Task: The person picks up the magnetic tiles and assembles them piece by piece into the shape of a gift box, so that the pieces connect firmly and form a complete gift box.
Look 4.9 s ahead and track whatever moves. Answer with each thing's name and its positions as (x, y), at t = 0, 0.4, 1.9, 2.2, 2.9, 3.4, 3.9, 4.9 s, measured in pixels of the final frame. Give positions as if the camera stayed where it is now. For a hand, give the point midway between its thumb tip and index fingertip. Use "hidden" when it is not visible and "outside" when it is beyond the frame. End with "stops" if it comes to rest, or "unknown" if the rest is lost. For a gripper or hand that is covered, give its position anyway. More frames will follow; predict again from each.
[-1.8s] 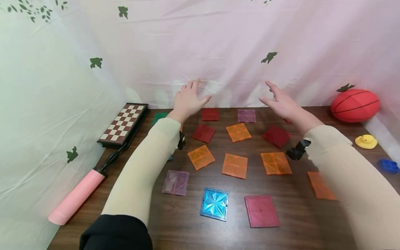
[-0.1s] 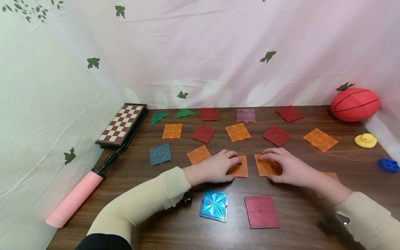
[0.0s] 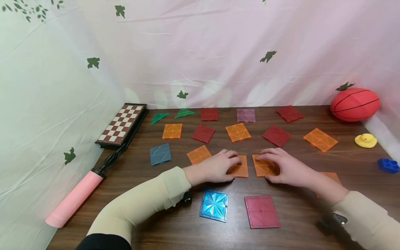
dark red square magnetic tile: (276, 136) (276, 136) (256, 144) stops
orange square magnetic tile: (238, 132) (238, 132) (238, 132) (238, 132) (233, 132) (234, 135) (235, 144) (232, 144)
left hand: (243, 171) (243, 171) (243, 171) (243, 171) (235, 135) (237, 138) (238, 147) (245, 168)
right hand: (264, 169) (259, 170) (261, 149) (260, 150) (258, 168) (260, 167) (260, 168) (267, 160)

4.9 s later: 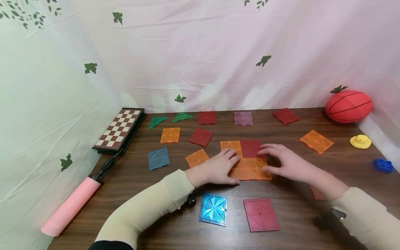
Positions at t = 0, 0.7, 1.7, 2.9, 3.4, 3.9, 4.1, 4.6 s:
orange square magnetic tile: (317, 142) (314, 141) (275, 148) (271, 147) stops
orange square magnetic tile: (321, 190) (321, 190) (321, 190) (320, 186) (296, 178) (282, 172) (280, 169) (277, 169)
orange square magnetic tile: (197, 158) (197, 158) (197, 158) (197, 158) (197, 158) (197, 158) (197, 158) (203, 163)
right hand: (265, 162) (317, 134) (276, 153) (316, 190) (293, 182) (279, 177) (277, 175) (271, 169)

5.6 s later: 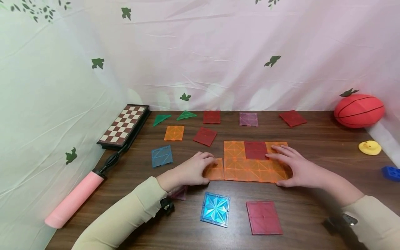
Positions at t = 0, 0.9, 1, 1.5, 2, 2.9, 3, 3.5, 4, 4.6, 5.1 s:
dark red square magnetic tile: (205, 136) (208, 138) (209, 139) (216, 147) stops
purple square magnetic tile: (249, 119) (249, 119) (249, 119) (249, 119) (249, 119) (249, 119) (249, 119) (249, 119) (248, 119) (250, 128) (252, 134)
left hand: (217, 173) (207, 142) (208, 144) (214, 151) (226, 166) stops

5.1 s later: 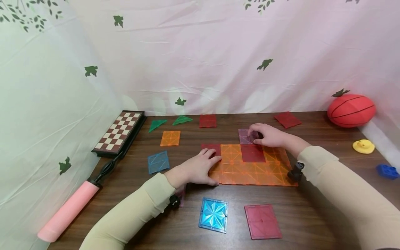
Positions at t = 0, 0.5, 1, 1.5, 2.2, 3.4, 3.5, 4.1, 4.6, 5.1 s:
dark red square magnetic tile: (208, 121) (208, 121) (207, 121) (214, 125) (227, 136) (231, 137) stops
pinkish red square magnetic tile: (262, 222) (262, 222) (262, 222) (262, 222) (262, 222) (262, 222) (262, 222) (269, 217) (265, 199) (263, 199)
shiny blue square magnetic tile: (213, 215) (213, 215) (213, 215) (213, 215) (213, 215) (213, 215) (213, 215) (213, 215) (213, 215) (223, 218)
right hand: (255, 139) (249, 133) (216, 124) (223, 130) (236, 140) (276, 171) stops

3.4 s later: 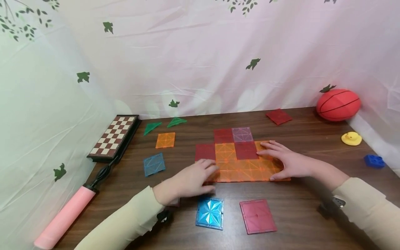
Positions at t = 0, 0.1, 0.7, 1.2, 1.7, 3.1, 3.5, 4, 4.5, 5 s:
orange square magnetic tile: (227, 170) (227, 170) (227, 170) (227, 170) (227, 170) (227, 170) (227, 170) (219, 167) (215, 164) (215, 164)
orange square magnetic tile: (251, 170) (251, 170) (251, 170) (251, 170) (251, 170) (251, 170) (251, 170) (242, 168) (236, 164) (236, 164)
dark red square magnetic tile: (246, 150) (246, 150) (246, 150) (246, 150) (246, 150) (246, 150) (246, 150) (238, 150) (234, 148) (234, 148)
orange square magnetic tile: (226, 151) (226, 151) (226, 151) (226, 151) (226, 151) (226, 151) (226, 151) (218, 150) (214, 149) (214, 149)
orange square magnetic tile: (263, 147) (263, 147) (263, 147) (263, 147) (263, 147) (263, 147) (263, 147) (254, 148) stops
orange square magnetic tile: (273, 169) (273, 169) (273, 169) (273, 169) (273, 169) (273, 169) (273, 169) (263, 167) stops
orange square magnetic tile: (211, 172) (211, 172) (211, 172) (211, 172) (211, 172) (211, 172) (211, 172) (197, 171) (193, 169) (193, 169)
dark red square magnetic tile: (205, 152) (205, 152) (205, 152) (205, 152) (205, 152) (205, 152) (205, 152) (198, 152) stops
purple square magnetic tile: (242, 135) (242, 135) (242, 135) (242, 135) (242, 135) (242, 135) (242, 135) (235, 134) (231, 133) (231, 133)
dark red square magnetic tile: (224, 135) (224, 135) (224, 135) (224, 135) (224, 135) (224, 135) (224, 135) (216, 135) (213, 134) (213, 134)
pinkish red square magnetic tile: (258, 216) (258, 216) (263, 212) (259, 195) (256, 194) (256, 194) (256, 194) (248, 192) (244, 191) (244, 190)
shiny blue square magnetic tile: (210, 212) (210, 212) (210, 212) (210, 212) (216, 214) (233, 195) (238, 200) (230, 199) (226, 196) (227, 196)
left hand: (222, 181) (227, 193) (260, 224) (256, 204) (227, 210) (238, 201) (253, 196) (244, 194) (239, 193) (240, 192)
right hand: (268, 167) (268, 167) (267, 168) (268, 167) (267, 167) (267, 167) (267, 167) (258, 166) (264, 154) (269, 149)

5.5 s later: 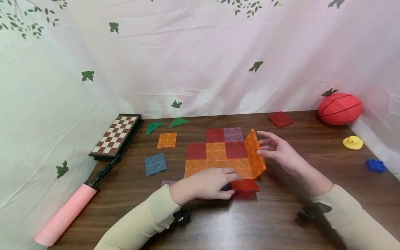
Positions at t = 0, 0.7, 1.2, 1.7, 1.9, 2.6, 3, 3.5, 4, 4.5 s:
orange square magnetic tile: (217, 165) (217, 165) (217, 165) (217, 165) (217, 165) (217, 165) (217, 165) (215, 162) (215, 156) (213, 147)
orange square magnetic tile: (241, 167) (241, 167) (241, 167) (241, 167) (241, 167) (241, 167) (241, 167) (236, 163) (224, 165) (215, 162)
dark red square magnetic tile: (236, 149) (236, 149) (236, 149) (236, 149) (236, 149) (236, 149) (236, 149) (237, 149) (237, 154) (236, 160)
orange square magnetic tile: (216, 151) (216, 151) (216, 151) (216, 151) (216, 151) (216, 151) (216, 151) (217, 148) (226, 145) (232, 146)
orange square magnetic tile: (252, 143) (248, 142) (247, 142) (247, 142) (248, 142) (247, 142) (248, 142) (249, 142) (250, 158) (243, 170)
orange square magnetic tile: (258, 162) (252, 161) (252, 160) (253, 160) (253, 160) (252, 160) (253, 160) (251, 161) (233, 173) (217, 174)
orange square magnetic tile: (195, 167) (195, 167) (195, 167) (195, 168) (195, 166) (204, 162) (205, 159) (203, 155) (204, 141) (210, 136)
dark red square magnetic tile: (196, 151) (196, 151) (196, 151) (196, 150) (196, 147) (204, 142) (204, 142) (206, 139) (218, 132) (230, 133)
purple square magnetic tile: (233, 134) (233, 134) (233, 134) (233, 134) (233, 134) (233, 134) (233, 134) (237, 134) (253, 143) (258, 158)
dark red square magnetic tile: (215, 135) (215, 135) (215, 135) (215, 135) (215, 135) (215, 135) (215, 135) (218, 133) (238, 134) (251, 144)
pinkish red square magnetic tile: (245, 185) (245, 175) (243, 175) (243, 175) (243, 175) (243, 175) (243, 175) (239, 176) (214, 173) (203, 164)
shiny blue square magnetic tile: (226, 187) (221, 180) (217, 175) (217, 175) (217, 175) (217, 175) (217, 175) (214, 173) (201, 157) (201, 145)
left hand: (242, 188) (241, 176) (195, 146) (189, 149) (189, 147) (207, 154) (207, 164) (205, 161) (199, 143) (202, 134)
right hand: (262, 142) (255, 147) (255, 147) (254, 147) (254, 147) (254, 147) (257, 133) (255, 133) (264, 151) (263, 165)

